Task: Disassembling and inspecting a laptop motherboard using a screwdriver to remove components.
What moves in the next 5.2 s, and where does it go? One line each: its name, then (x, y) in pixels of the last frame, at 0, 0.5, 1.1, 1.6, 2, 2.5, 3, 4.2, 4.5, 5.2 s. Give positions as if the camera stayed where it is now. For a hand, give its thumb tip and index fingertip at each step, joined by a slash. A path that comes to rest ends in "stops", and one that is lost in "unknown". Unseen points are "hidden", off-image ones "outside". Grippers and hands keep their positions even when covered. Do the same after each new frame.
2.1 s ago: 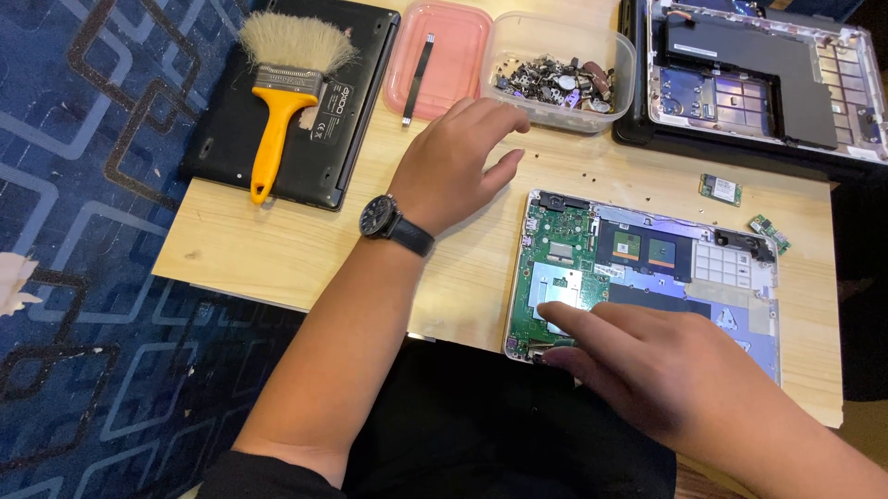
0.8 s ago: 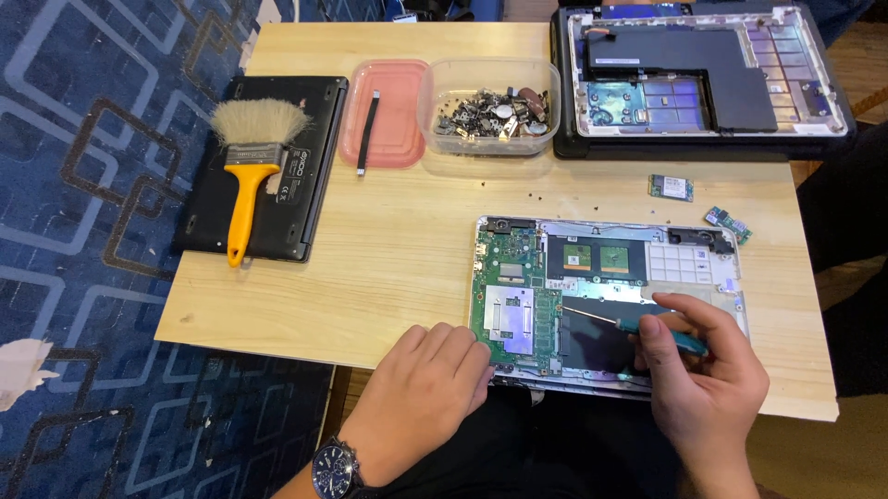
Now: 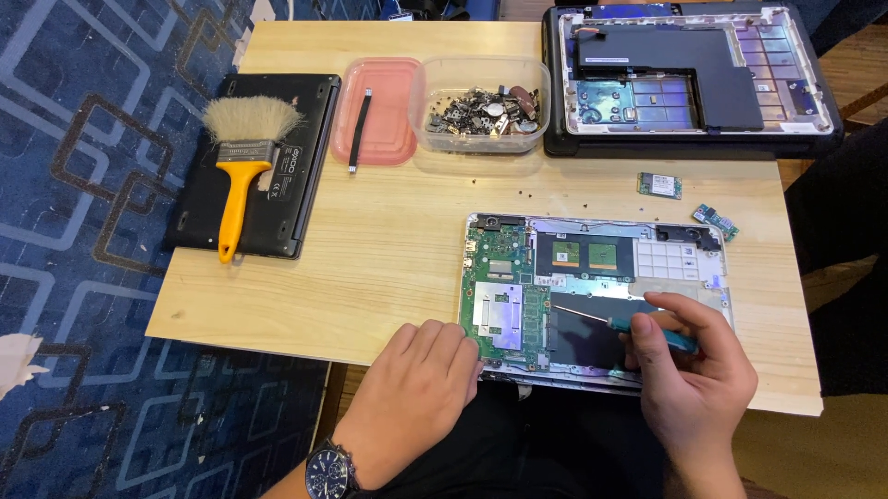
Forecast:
teal-handled screwdriver: (630, 326) (627, 325) (629, 326) (624, 324) (600, 314) (589, 307) (581, 304) (564, 292) stops
left hand: (478, 353)/(458, 369) (458, 357)/(466, 359) (478, 353)/(460, 356) (450, 188)/(442, 181) (451, 177)/(454, 167) (449, 179)/(452, 166) stops
right hand: (640, 318)/(654, 300) (639, 318)/(654, 301) (640, 318)/(655, 302) (609, 322)/(632, 320) (582, 310)/(605, 322) (573, 309)/(599, 312) (572, 318)/(586, 311) (570, 310)/(540, 268) (577, 314)/(534, 268) (596, 312)/(545, 276)

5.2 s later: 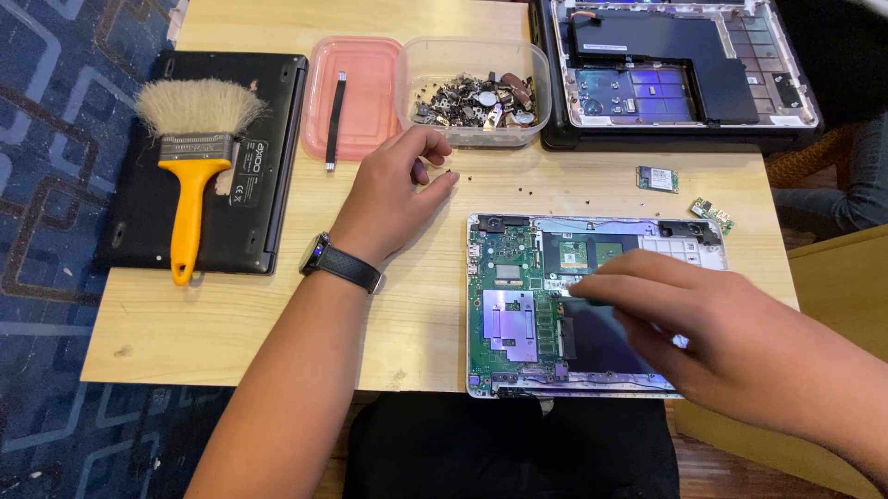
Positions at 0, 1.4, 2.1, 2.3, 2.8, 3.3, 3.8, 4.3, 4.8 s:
teal-handled screwdriver: (604, 305) (731, 297) (528, 296) (522, 306) hidden hidden hidden hidden hidden
left hand: (453, 178)/(447, 161) (423, 172)/(425, 153) (439, 187)/(432, 161) (439, 185)/(432, 160) (437, 181)/(430, 159) (436, 175)/(430, 160) (480, 339)/(494, 280) (503, 295)/(517, 290) (465, 275)/(478, 274)
right hand: (635, 324)/(576, 287) (723, 300)/(734, 288) (506, 306)/(528, 305) (503, 309)/(510, 311) (497, 305)/(486, 300) (505, 305)/(513, 306) (472, 315)/(438, 240) (365, 298)/(363, 187) (353, 266)/(348, 128)

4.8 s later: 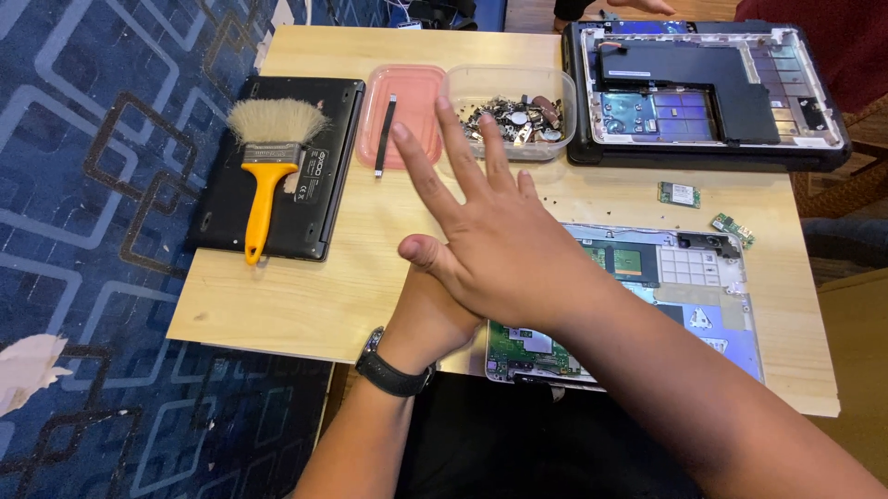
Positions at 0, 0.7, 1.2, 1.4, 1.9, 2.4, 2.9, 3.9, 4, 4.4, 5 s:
teal-handled screwdriver: hidden hidden (619, 194) (617, 200) (602, 209) (603, 218) (593, 220) (578, 206) (566, 209) (574, 199) (583, 197)
left hand: (488, 268)/(500, 269) (477, 284)/(491, 283) (540, 171)/(524, 95) (492, 123)/(477, 125) (509, 149)/(494, 155) (507, 150)/(493, 157) (507, 150)/(492, 157) (520, 175)/(511, 173) (521, 180)/(513, 176) (535, 225)/(545, 211) (549, 233)/(553, 226)
right hand: (393, 241)/(396, 132) (395, 244)/(405, 136) (601, 181)/(619, 165) (610, 189)/(626, 177) (595, 202)/(610, 192) (599, 209)/(612, 198) (573, 217)/(598, 207) (551, 207)/(577, 181) (555, 193)/(575, 182) (563, 203)/(573, 156) (577, 213)/(570, 164)

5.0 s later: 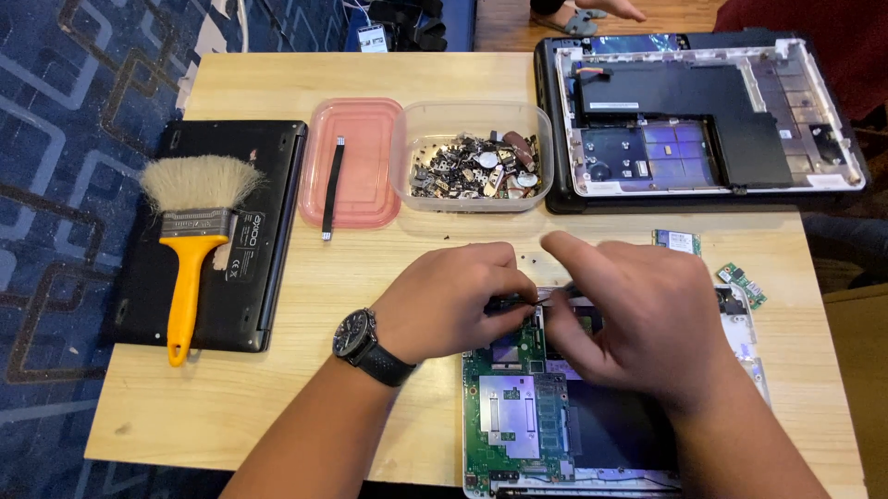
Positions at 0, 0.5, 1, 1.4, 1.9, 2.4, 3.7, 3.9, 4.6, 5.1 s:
teal-handled screwdriver: (566, 292) (610, 297) (607, 262) (535, 291) (527, 298) (526, 304) (500, 299) (497, 295) (494, 296) (489, 308)
left hand: (529, 322)/(534, 309) (536, 315)/(522, 309) (437, 251)/(427, 254) (426, 263)/(426, 258) (434, 258)/(428, 249) (439, 260)/(430, 252) (413, 221)/(406, 224) (417, 226)/(406, 227) (426, 230)/(414, 234) (435, 251)/(435, 249)
right hand: (561, 310)/(548, 252) (577, 268)/(568, 237) (608, 221)/(620, 204) (514, 291)/(531, 257) (506, 297)/(515, 268) (505, 296)/(515, 267) (494, 315)/(486, 300) (466, 310)/(516, 296) (485, 317)/(473, 290) (494, 326)/(462, 289)

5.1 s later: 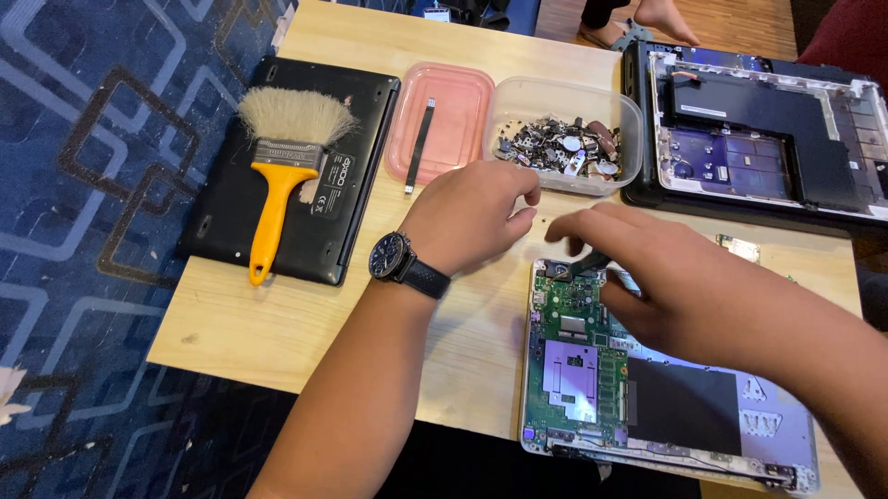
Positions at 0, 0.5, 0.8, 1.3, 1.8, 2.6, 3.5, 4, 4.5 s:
teal-handled screwdriver: (586, 265) (822, 348) (851, 372) (822, 366) (812, 365) (820, 362) (651, 411) (653, 384) (651, 389)
open silver laptop chassis with green motherboard: (666, 371) (666, 371) (670, 377) (666, 374) (664, 376) (647, 367) (673, 376) (672, 372) (678, 380)
left hand: (527, 209)/(525, 209) (540, 275)/(540, 289) (539, 280)/(537, 298) (552, 284)/(547, 298) (545, 287)/(535, 302) (466, 257)/(461, 258) (581, 493)/(558, 333) (569, 489)/(548, 350) (563, 474)/(558, 329)
right hand: (590, 281)/(559, 244) (814, 331)/(824, 323) (883, 374)/(886, 376) (851, 370)/(856, 366) (842, 371)/(819, 367) (838, 373)/(838, 370) (614, 416)/(629, 390) (618, 385)/(650, 421) (619, 391)/(652, 413)

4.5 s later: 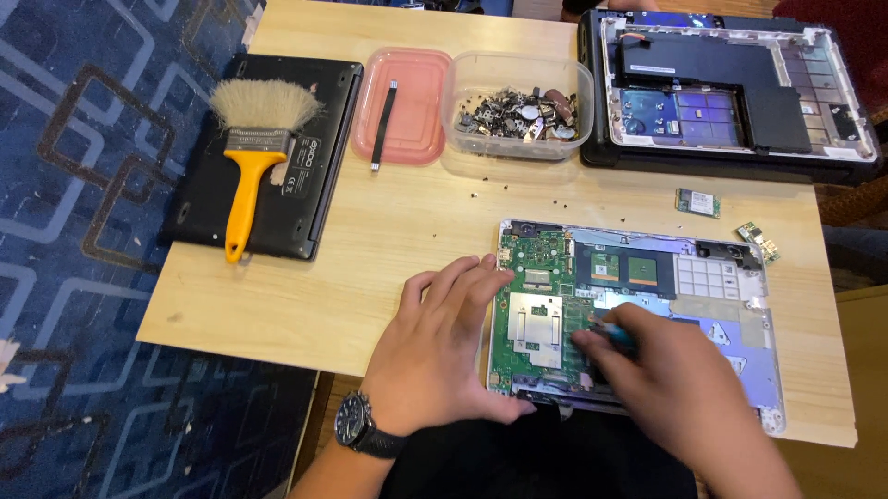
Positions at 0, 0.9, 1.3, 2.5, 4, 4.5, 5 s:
teal-handled screwdriver: (610, 331) (568, 291) (559, 289) hidden hidden hidden hidden
open silver laptop chassis with green motherboard: (634, 320) (628, 311) (628, 311) (628, 311) (628, 311) (602, 322) (614, 323)
left hand: (525, 414)/(509, 273) (528, 328)/(522, 274) (525, 326)/(520, 273) (519, 328)/(495, 248) (511, 330)/(502, 262) (510, 361)/(460, 256) (624, 462)/(651, 365)
right hand: (580, 335)/(612, 355) (532, 294)/(567, 304) (531, 291)/(571, 304) (545, 303)/(509, 316) (549, 299)/(543, 309) (519, 295)/(505, 306) (524, 280)/(531, 291)

